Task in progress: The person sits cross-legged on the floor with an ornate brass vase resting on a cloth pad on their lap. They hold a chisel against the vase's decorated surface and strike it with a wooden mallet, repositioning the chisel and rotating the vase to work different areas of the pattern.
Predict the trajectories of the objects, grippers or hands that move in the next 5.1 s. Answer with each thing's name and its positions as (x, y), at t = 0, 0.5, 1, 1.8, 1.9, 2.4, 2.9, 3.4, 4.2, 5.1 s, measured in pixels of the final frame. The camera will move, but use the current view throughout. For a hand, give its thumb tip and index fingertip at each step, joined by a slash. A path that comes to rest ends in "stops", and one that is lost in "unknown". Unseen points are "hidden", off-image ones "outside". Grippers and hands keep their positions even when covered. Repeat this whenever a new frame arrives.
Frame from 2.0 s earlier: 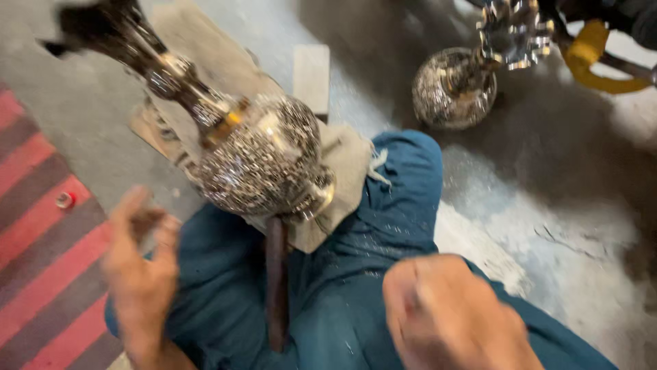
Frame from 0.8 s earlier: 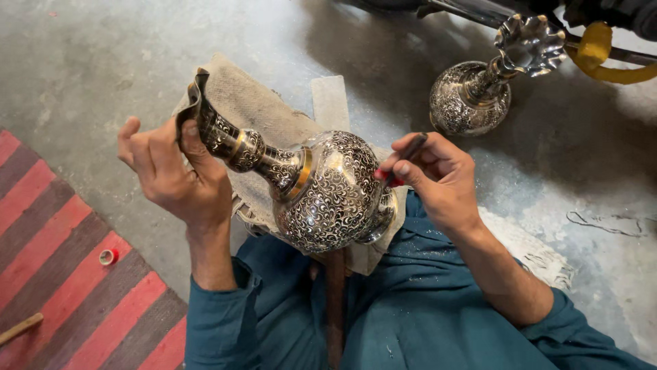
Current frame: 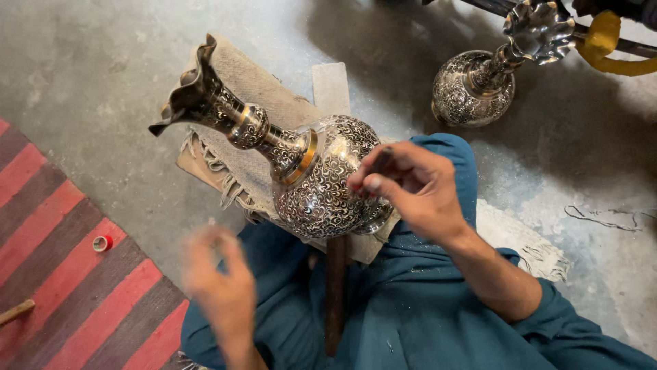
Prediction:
small metal chisel with red tape: (377, 166) (339, 169) (342, 165) (337, 162) (336, 161) (333, 163) stops
dark wooden mallet stick: (335, 292) (276, 287) (185, 209) (190, 190) (202, 182) (166, 205) (159, 204) (170, 197) (180, 200) (193, 192)
left hand: (226, 237)/(220, 232) (300, 300)/(281, 287) (198, 231)/(177, 158) (192, 188)/(211, 109) (199, 190)/(217, 110) (193, 184)/(207, 106) (181, 179)/(211, 110) (188, 179)/(216, 112) (200, 182)/(220, 123) (206, 185)/(216, 118)
right hand: (370, 182)/(367, 164) (331, 184)/(329, 167) (333, 177)/(331, 153) (325, 176)/(328, 156) (325, 176)/(324, 153) (323, 175)/(322, 147) (324, 176)/(322, 148) (328, 175)/(323, 149) (329, 177)/(319, 151) (328, 179)/(318, 156)

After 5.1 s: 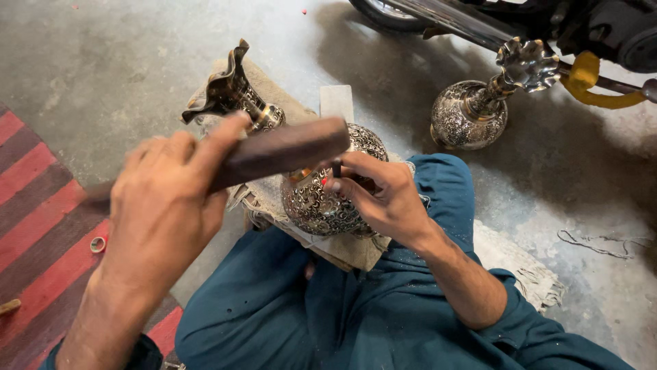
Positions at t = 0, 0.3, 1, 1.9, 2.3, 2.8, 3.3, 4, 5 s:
ornate brass vase: (310, 179) (310, 179) (310, 179) (310, 179) (310, 179) (310, 179) (310, 179) (310, 179) (319, 165)
small metal chisel with red tape: (336, 172) (337, 172) (341, 166) (346, 162) (339, 166) (338, 166) (338, 166) (354, 151) hidden
dark wooden mallet stick: (221, 166) (223, 154) (209, 166) (206, 178) (219, 173) (223, 169) (207, 170) (199, 181) (305, 254)
left hand: (220, 178)/(238, 115) (228, 182)/(232, 110) (206, 191)/(215, 123) (205, 198)/(214, 132) (222, 200)/(214, 124) (220, 193)/(227, 123) (211, 181)/(231, 120) (201, 200)/(209, 145) (248, 147)/(224, 127)
right hand: (334, 184)/(326, 161) (335, 183)/(325, 161) (336, 181)/(327, 158) (337, 175)/(333, 156) (336, 179)/(331, 156) (336, 180)/(329, 156) (335, 179)/(332, 155) (357, 156)/(353, 142) (424, 142)/(435, 147)

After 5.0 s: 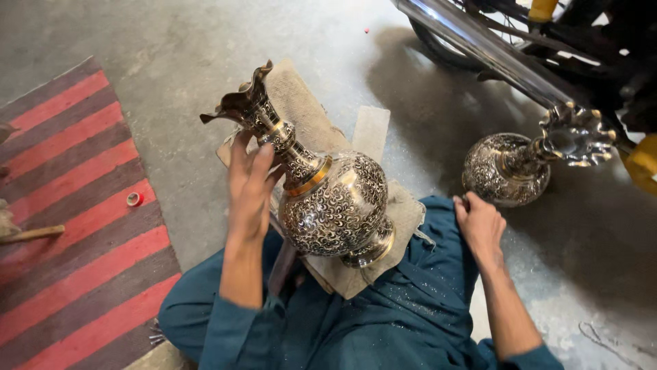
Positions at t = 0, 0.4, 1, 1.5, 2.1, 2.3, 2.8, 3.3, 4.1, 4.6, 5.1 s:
small metal chisel with red tape: hidden hidden (469, 218) (465, 215) (466, 225) (458, 213) (422, 181) (337, 191) (332, 188) (328, 191) (327, 192)
dark wooden mallet stick: (280, 269) (280, 269) (280, 269) (280, 269) (280, 269) (280, 269) (280, 269) (281, 289) (284, 279) (268, 276) (235, 277)
left hand: (267, 150)/(254, 126) (297, 135)/(273, 121) (290, 120)/(279, 116) (286, 116)/(281, 103) (289, 118)/(285, 105) (291, 114)/(283, 94) (296, 116)/(278, 101) (296, 301)/(284, 285) (324, 269)/(308, 257) (300, 282)/(281, 268) (261, 274)/(230, 239)
right hand: (449, 184)/(460, 191) (435, 225)/(449, 207) (449, 191)/(460, 210) (445, 205)/(454, 201) (445, 215)/(455, 225) (452, 209)/(445, 205) (419, 192)/(413, 177) (342, 211)/(329, 195) (337, 206)/(326, 189) (333, 208)/(322, 186) (333, 211)/(318, 188)

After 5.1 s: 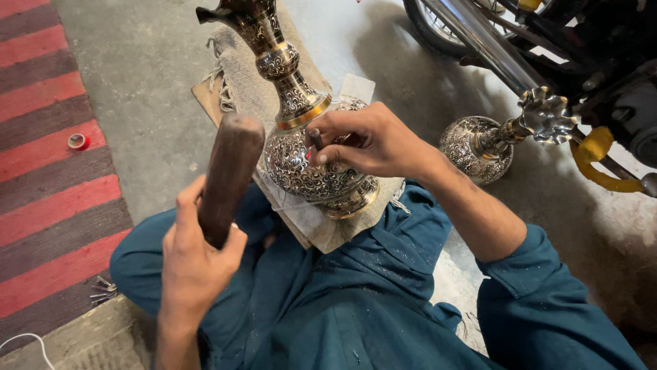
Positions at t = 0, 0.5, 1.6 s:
dark wooden mallet stick: (221, 200) (225, 176) (212, 169)
left hand: (234, 222)/(205, 179) (228, 202)/(215, 127) (216, 190)/(210, 124)

